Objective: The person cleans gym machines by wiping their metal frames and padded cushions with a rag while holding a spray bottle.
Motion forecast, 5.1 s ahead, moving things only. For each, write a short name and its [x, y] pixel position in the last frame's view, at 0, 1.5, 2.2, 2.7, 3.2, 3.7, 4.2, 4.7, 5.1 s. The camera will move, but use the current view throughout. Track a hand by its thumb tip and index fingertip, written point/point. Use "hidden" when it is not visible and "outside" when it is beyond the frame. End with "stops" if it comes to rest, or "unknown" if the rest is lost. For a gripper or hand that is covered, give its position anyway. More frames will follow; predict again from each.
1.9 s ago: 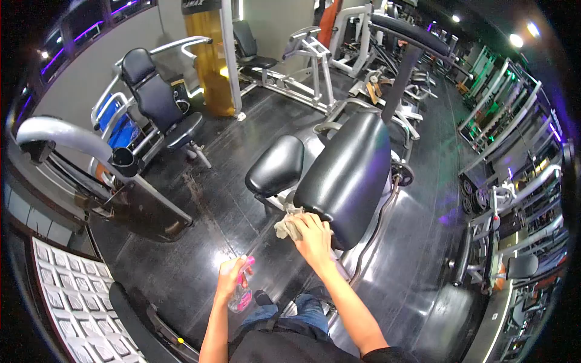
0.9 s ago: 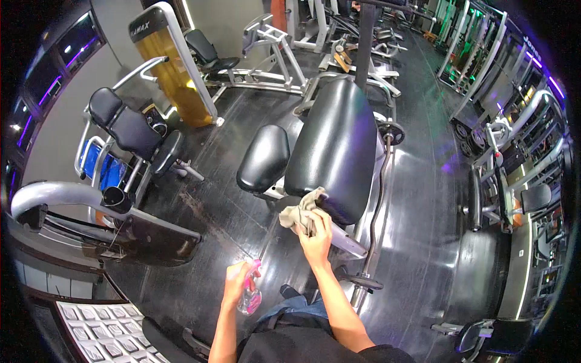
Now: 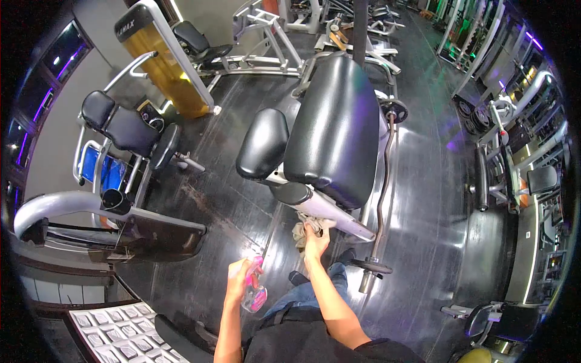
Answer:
beige cleaning rag: [310, 230] [310, 231] [336, 227] [328, 211] [338, 222] [329, 233] [320, 233] [313, 232] [328, 233]
clear spray bottle with pink nozzle: [254, 287] [257, 274] [290, 224] [291, 227] [295, 228] [296, 224] [290, 223] [292, 224] [301, 247]
left hand: [249, 256]/[259, 264] [262, 254]/[263, 256] [305, 215]/[304, 211] [306, 216]/[305, 212] [309, 219]/[306, 214] [306, 215]/[302, 213] [301, 217]/[296, 217] [308, 223]/[304, 217] [313, 239]/[310, 240]
right hand: [306, 221]/[314, 217] [324, 219]/[314, 220] [339, 218]/[344, 216] [320, 216]/[327, 206] [333, 223]/[340, 216] [341, 223]/[343, 226] [336, 222]/[328, 218] [330, 224]/[324, 218] [342, 227]/[344, 229]

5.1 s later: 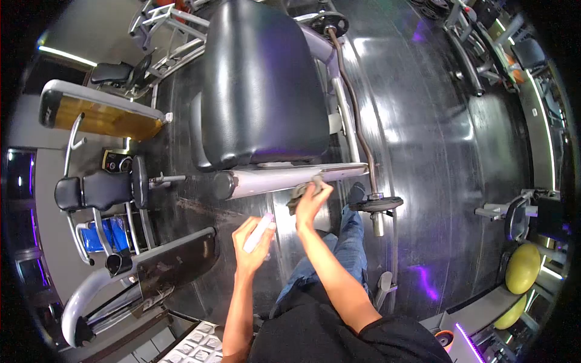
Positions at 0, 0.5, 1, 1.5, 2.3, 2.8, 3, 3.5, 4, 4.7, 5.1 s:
beige cleaning rag: [304, 194] [320, 188] [327, 191] [328, 191] [330, 190] [340, 190] [329, 195] [325, 196] [348, 185] [348, 183] [343, 193]
clear spray bottle with pink nozzle: [261, 238] [279, 239] [280, 256] [282, 259] [304, 233] [324, 209] [322, 203] [321, 207] [321, 207] [321, 210] [317, 215]
left hand: [271, 223]/[270, 224] [288, 225]/[287, 226] [283, 241]/[285, 242] [281, 240]/[284, 244] [299, 213]/[301, 219] [324, 197]/[324, 204] [325, 197]/[321, 201] [326, 203]/[320, 206] [327, 205]/[321, 208] [327, 208]/[322, 209] [323, 210]/[319, 211]
right hand: [316, 181]/[321, 182] [328, 175]/[332, 177] [338, 177]/[338, 180] [336, 175]/[325, 173] [345, 174]/[344, 177] [353, 180]/[351, 182] [345, 184]/[339, 184] [340, 183]/[332, 178] [355, 177]/[356, 179] [354, 176]/[354, 176] [347, 184]/[346, 185]

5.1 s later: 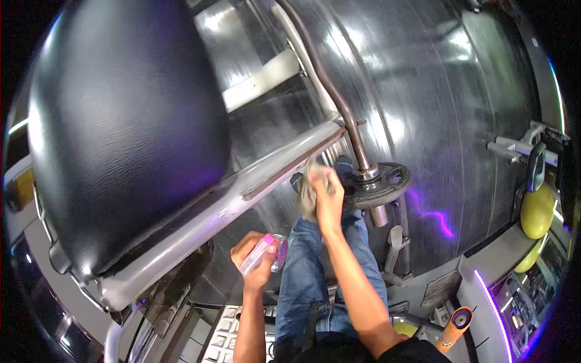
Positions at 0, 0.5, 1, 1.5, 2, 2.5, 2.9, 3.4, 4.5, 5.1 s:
beige cleaning rag: [310, 189] [284, 252] [179, 308] [139, 290] [161, 281] [181, 265] [184, 257] [300, 220] [333, 136] [301, 142]
clear spray bottle with pink nozzle: [270, 252] [194, 327] [168, 334] [191, 353] [217, 344] [224, 334] [223, 317] [215, 283] [256, 237] [271, 243]
left hand: [276, 243]/[272, 241] [179, 307]/[184, 310] [134, 308]/[151, 312] [151, 332]/[157, 321] [180, 321]/[184, 311] [195, 311]/[198, 307] [206, 291]/[210, 289] [219, 273]/[219, 269] [247, 204]/[255, 224] [263, 211]/[275, 233]
right hand: [314, 173]/[314, 171] [267, 242]/[266, 223] [160, 303]/[148, 279] [140, 292]/[126, 274] [155, 279]/[144, 258] [176, 262]/[164, 239] [174, 254]/[172, 227] [284, 210]/[292, 184] [313, 129]/[311, 126] [286, 140]/[280, 135]

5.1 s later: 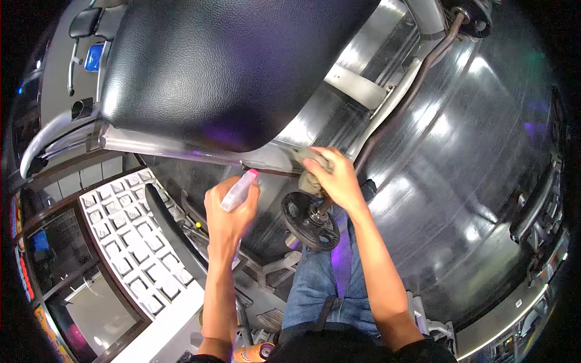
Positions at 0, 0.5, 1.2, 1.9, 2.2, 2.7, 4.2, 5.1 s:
beige cleaning rag: [311, 169] [291, 157] [302, 153] [311, 150] [292, 157] [306, 161] [313, 151] [311, 151]
clear spray bottle with pink nozzle: [238, 198] [266, 225] [271, 206] [285, 206] [288, 205] [296, 197] [305, 193] [304, 194]
left hand: [253, 181]/[245, 195] [262, 199]/[268, 203] [262, 190]/[270, 191] [277, 196]/[284, 195] [282, 195]/[287, 194] [299, 195]/[298, 192] [295, 190]/[300, 182] [292, 190]/[297, 186]
right hand: [306, 160]/[308, 149] [284, 145]/[286, 138] [271, 133]/[270, 121] [303, 146]/[305, 139] [288, 155]/[290, 144] [304, 161]/[303, 151] [316, 152]/[322, 146] [310, 148]/[311, 147]

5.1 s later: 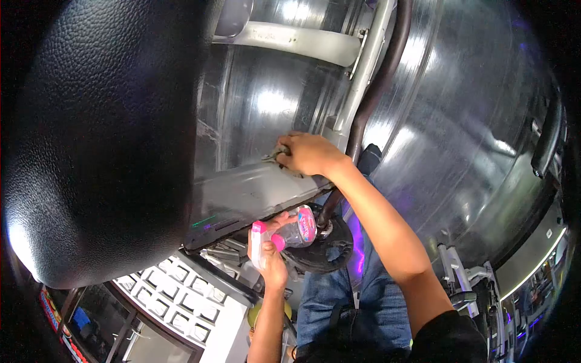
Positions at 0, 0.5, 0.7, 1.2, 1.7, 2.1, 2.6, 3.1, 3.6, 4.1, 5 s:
beige cleaning rag: [283, 156] [293, 164] [307, 185] [351, 289] outside outside outside hidden hidden hidden hidden
clear spray bottle with pink nozzle: [285, 233] [286, 236] [288, 254] [284, 358] outside outside outside outside outside [51, 283] [79, 301]
left hand: [264, 244]/[275, 219] [267, 240]/[276, 216] [278, 255]/[287, 231] [285, 359]/[292, 342] outside outside outside outside unknown
right hand: [279, 155]/[283, 147] [295, 164]/[306, 149] [311, 193]/[319, 172] [368, 287]/[349, 255] outside outside outside unknown

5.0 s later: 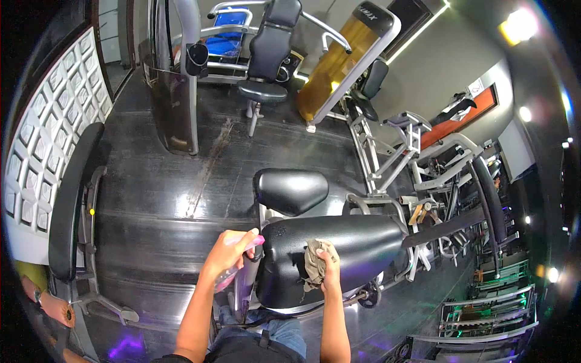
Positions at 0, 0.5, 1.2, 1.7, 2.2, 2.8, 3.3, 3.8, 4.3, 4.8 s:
beige cleaning rag: [315, 264] [304, 228] [275, 222] [291, 227] [279, 234] [291, 231] [304, 247] [282, 255] [316, 238] [323, 233]
clear spray bottle with pink nozzle: [236, 263] [255, 280] [252, 280] [250, 281] [251, 280] [251, 281] [250, 281] [252, 282] [255, 283] [291, 290]
left hand: [256, 230]/[256, 247] [265, 256]/[274, 264] [260, 257]/[269, 270] [261, 263]/[267, 277] [260, 262]/[269, 274] [259, 261]/[269, 271] [259, 258]/[269, 270] [257, 252]/[267, 266] [258, 251]/[270, 259] [311, 256]/[308, 259]
right hand: [319, 248]/[316, 242] [302, 228]/[298, 221] [263, 231]/[260, 225] [291, 230]/[289, 223] [283, 238]/[278, 228] [292, 232]/[289, 224] [302, 250]/[300, 240] [281, 255]/[280, 246] [314, 237]/[313, 230] [322, 235]/[316, 229]

